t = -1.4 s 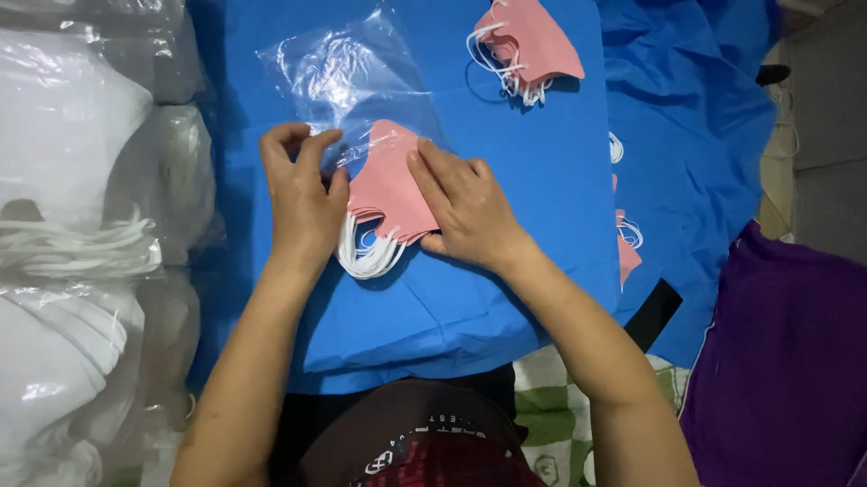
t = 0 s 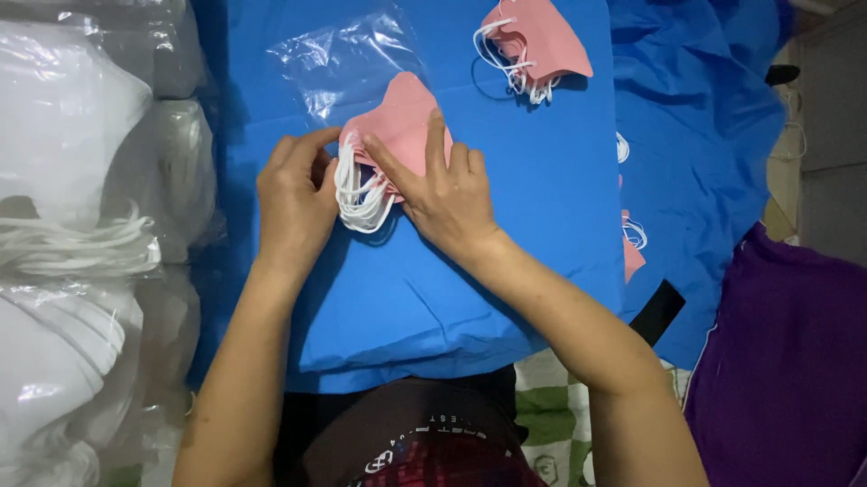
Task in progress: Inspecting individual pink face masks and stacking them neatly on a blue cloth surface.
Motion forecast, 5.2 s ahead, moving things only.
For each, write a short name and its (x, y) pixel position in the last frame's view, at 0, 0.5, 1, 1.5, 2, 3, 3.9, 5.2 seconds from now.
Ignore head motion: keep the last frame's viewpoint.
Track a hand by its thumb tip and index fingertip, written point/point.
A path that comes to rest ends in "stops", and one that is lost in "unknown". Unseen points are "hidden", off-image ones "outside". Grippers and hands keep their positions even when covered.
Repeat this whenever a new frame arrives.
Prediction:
stack of pink face masks: (393, 146) (388, 119) (379, 110) (381, 119) (386, 118) (421, 144) stops
clear plastic bag: (352, 81) (344, 76) (333, 73) (334, 73) (347, 74) (413, 135) (411, 142) (411, 148)
left hand: (334, 164)/(339, 130) (339, 165)/(337, 119) (333, 175)/(343, 138) (387, 186)/(377, 124) (402, 173)/(379, 119) (403, 232)/(378, 161) (383, 198)/(385, 189) (373, 204)/(374, 175)
right hand: (399, 165)/(361, 130) (386, 141)/(344, 101) (386, 164)/(380, 100) (394, 173)/(399, 113) (449, 128)/(455, 100) (482, 226)/(494, 213) (386, 261)/(386, 232) (423, 199)/(429, 157)

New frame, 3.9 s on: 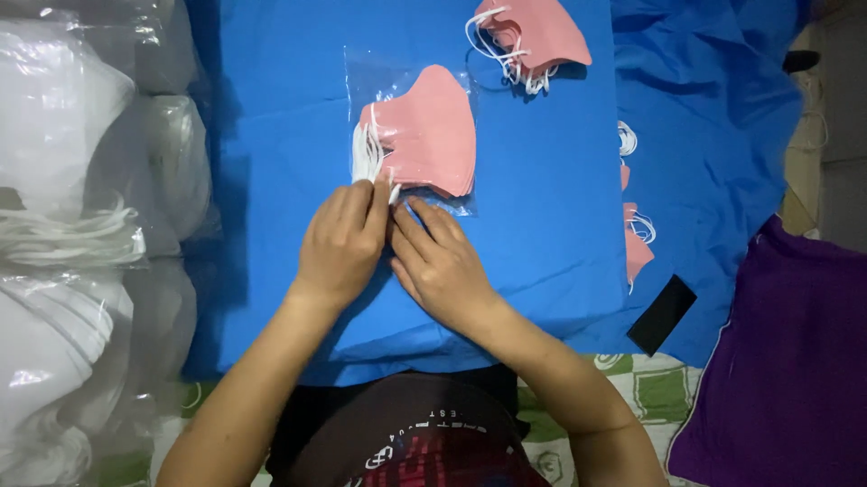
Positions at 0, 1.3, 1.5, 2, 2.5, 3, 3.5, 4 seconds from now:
stack of pink face masks: (420, 135) (425, 131) (422, 124) (423, 122) (421, 119) (429, 120) stops
left hand: (382, 188)/(384, 179) (373, 195)/(374, 165) (361, 181)/(362, 175) (400, 208)/(358, 166) (371, 179)/(364, 171) (453, 187)/(457, 119) (440, 167)/(456, 124) (447, 166)/(459, 122)
right hand: (386, 252)/(386, 223) (424, 189)/(429, 146) (440, 169)/(435, 152) (444, 168)/(435, 150) (440, 173)/(433, 152) (489, 201)/(495, 186) (484, 192)/(494, 180) (493, 182)/(495, 191)

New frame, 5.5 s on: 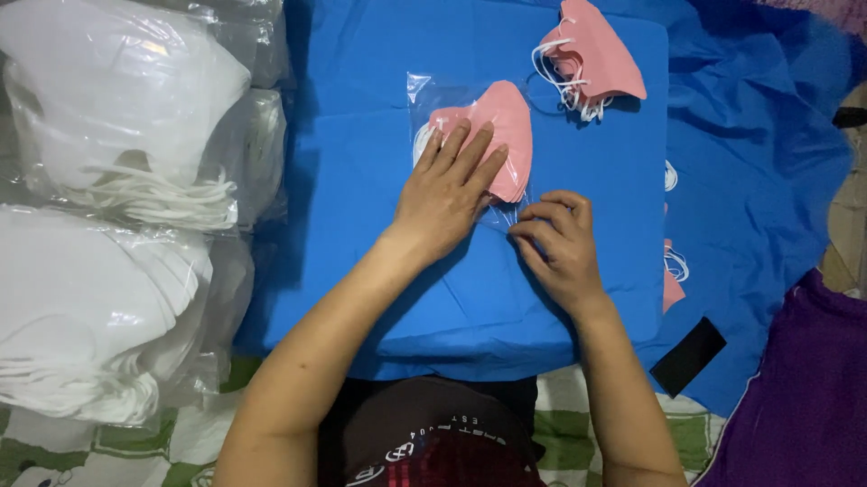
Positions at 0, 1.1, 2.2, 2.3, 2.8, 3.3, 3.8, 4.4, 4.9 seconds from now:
stack of pink face masks: (480, 143) (485, 145) (483, 143) (484, 146) (488, 162) (479, 157) stops
left hand: (489, 191)/(505, 146) (474, 223)/(505, 188) (429, 215)/(431, 219) (430, 216)/(431, 218) (417, 206)/(429, 205) (420, 185)/(423, 188) (418, 185)/(418, 187) (415, 191)/(410, 176) (414, 192)/(405, 160)
right hand: (514, 229)/(513, 229) (498, 229)/(499, 227) (510, 225)/(501, 221) (515, 225)/(500, 222) (515, 224)/(502, 219) (508, 206)/(509, 190) (507, 200)/(518, 181) (504, 199)/(521, 174) (525, 203)/(533, 179)

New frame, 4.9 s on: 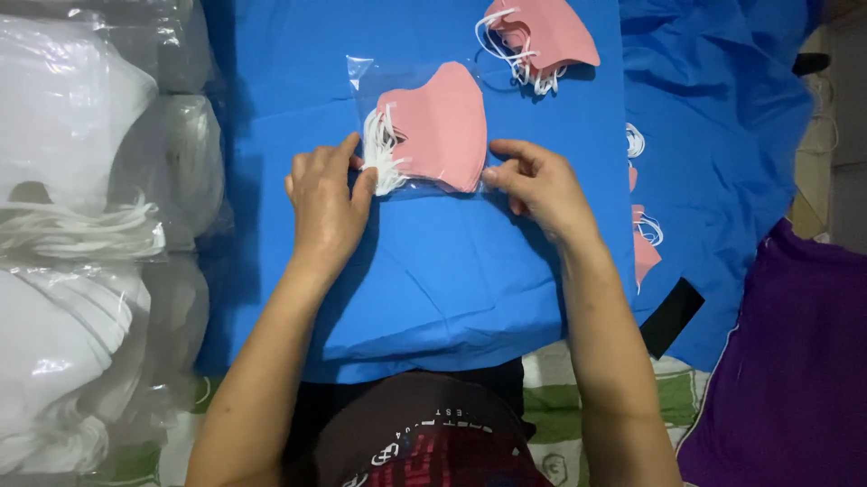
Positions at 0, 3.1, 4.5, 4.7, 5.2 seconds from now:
left hand: (370, 174)/(356, 141) (241, 371)/(242, 325) (493, 90)/(492, 36) (495, 123)/(498, 63) (503, 68)/(493, 8)
right hand: (486, 174)/(494, 148) (681, 293)/(694, 287) (577, 134)/(631, 124) (577, 131)/(630, 119) (558, 3)/outside

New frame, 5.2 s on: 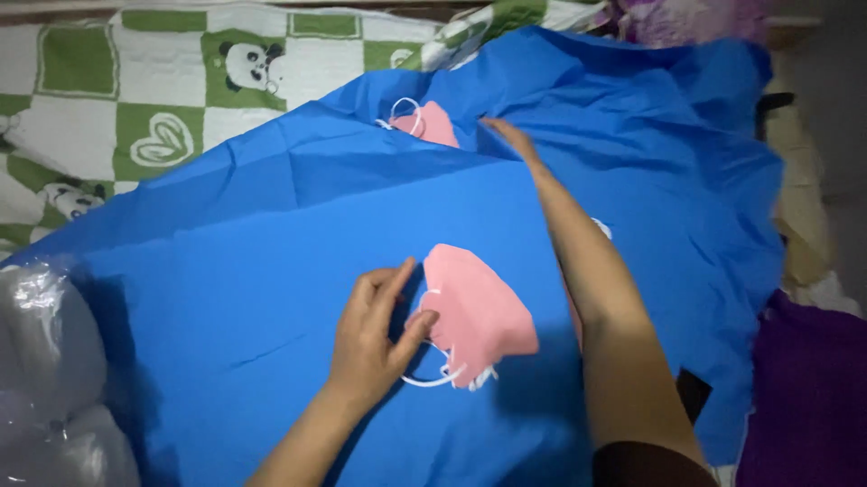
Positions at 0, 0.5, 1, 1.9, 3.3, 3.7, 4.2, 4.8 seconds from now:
small bunch of pink face masks: (425, 126) (424, 128) (464, 87) (464, 250) (464, 250) (464, 250) (464, 250) hidden
loose bunch of pink face masks: (566, 256) (566, 256) (566, 256) (566, 256) (559, 239) (591, 232) (665, 247) (461, 272)
left hand: (434, 315)/(410, 261) (442, 313)/(421, 259) (447, 318)/(426, 262) (372, 302)/(396, 264) (451, 337)/(437, 270) (452, 341)/(437, 273) (456, 329)/(435, 270) (403, 334)/(362, 290)
right hand: (490, 138)/(484, 119) (431, 157)/(419, 123) (484, 111)/(481, 99) (573, 249)/(578, 212) (544, 249)/(564, 216) (604, 242)/(603, 232) (680, 253)/(686, 235) (448, 325)/(451, 261)

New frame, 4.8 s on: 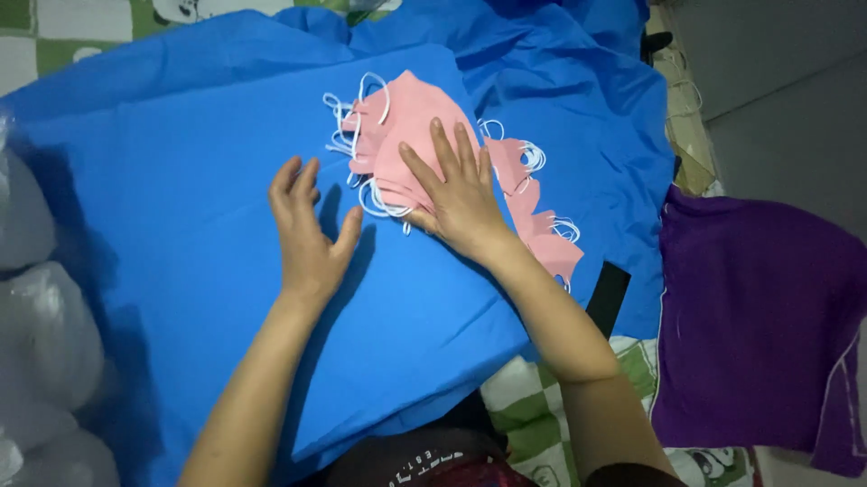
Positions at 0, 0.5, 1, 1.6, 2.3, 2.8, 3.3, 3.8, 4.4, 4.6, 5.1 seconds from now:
loose bunch of pink face masks: (410, 135) (393, 113) (395, 120) stops
single pink face mask: hidden hidden (421, 121) (428, 118) (329, 318) (303, 259) (309, 259) (310, 259) (263, 265) stops
single pink face mask: hidden hidden hidden hidden (437, 115) (437, 115) (437, 115) (442, 111) (459, 126) (394, 209) (313, 245)
left hand: (363, 210)/(319, 160) (347, 201)/(337, 173) (376, 183)/(369, 158) (374, 212)/(365, 179) (307, 299)/(313, 218) (246, 272)/(230, 249) (247, 269)/(232, 258) (244, 265)/(230, 253) (269, 269)/(235, 233) (324, 291)/(311, 220) (244, 268)/(232, 252)
right hand: (406, 215)/(403, 145) (415, 178)/(418, 95) (454, 132)/(426, 77) (456, 127)/(435, 70) (413, 290)/(412, 294) (372, 244)/(349, 251) (448, 181)/(431, 176) (403, 129)/(406, 87) (512, 140)/(503, 112) (448, 227)/(451, 183) (355, 248)/(339, 227)

